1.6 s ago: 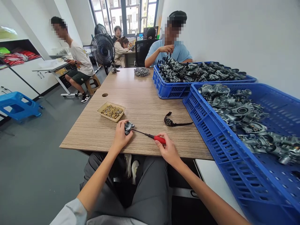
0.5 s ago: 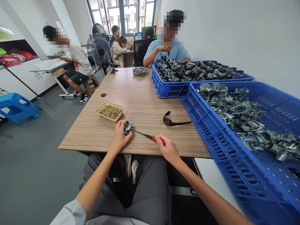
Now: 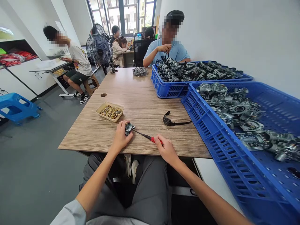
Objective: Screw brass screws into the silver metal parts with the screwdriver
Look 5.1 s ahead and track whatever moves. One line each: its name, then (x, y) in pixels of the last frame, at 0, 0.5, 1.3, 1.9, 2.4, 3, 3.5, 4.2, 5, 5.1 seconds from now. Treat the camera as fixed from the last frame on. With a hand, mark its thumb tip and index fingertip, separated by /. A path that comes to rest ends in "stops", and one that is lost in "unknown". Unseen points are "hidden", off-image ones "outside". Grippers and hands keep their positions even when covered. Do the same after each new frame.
red-handled screwdriver: (149, 137) (150, 135) (150, 137) (150, 136) (149, 135) (156, 132) (151, 132) (149, 133) (146, 135) (146, 135)
silver metal part: (129, 128) (127, 127) (128, 128) (128, 127) (127, 127) (129, 127) (127, 127) (104, 126) (112, 139) (116, 144)
left hand: (130, 131)/(130, 122) (128, 130)/(128, 122) (128, 130)/(129, 122) (128, 131)/(129, 122) (128, 130)/(128, 122) (131, 130)/(128, 120) (132, 129)/(131, 122) (129, 128)/(132, 124) (130, 132)/(133, 127) (130, 133)/(133, 128)
right hand: (155, 137)/(156, 143) (157, 137)/(157, 137) (156, 137)/(157, 142) (155, 139)/(157, 138) (155, 139)/(156, 137) (161, 133)/(162, 136) (136, 140)/(142, 124) (142, 119)/(134, 126) (131, 153)/(143, 132) (137, 158)/(148, 137)

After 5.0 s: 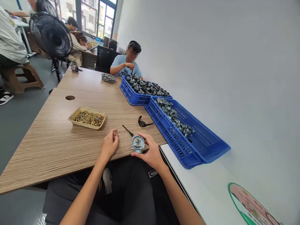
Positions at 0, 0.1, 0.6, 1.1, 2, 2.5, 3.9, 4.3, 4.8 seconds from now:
silver metal part: (138, 144) (144, 147) (238, 196) outside outside outside hidden hidden hidden
left hand: (117, 136)/(118, 131) (117, 136)/(118, 131) (116, 141)/(116, 135) (116, 142)/(115, 136) (117, 141)/(116, 137) (116, 143)/(115, 137) (121, 133)/(113, 122) (120, 133)/(114, 125) (121, 133)/(114, 131)
right hand: (132, 154)/(137, 134) (136, 156)/(142, 137) (214, 194)/(230, 192) outside (190, 142)/(191, 142) unknown

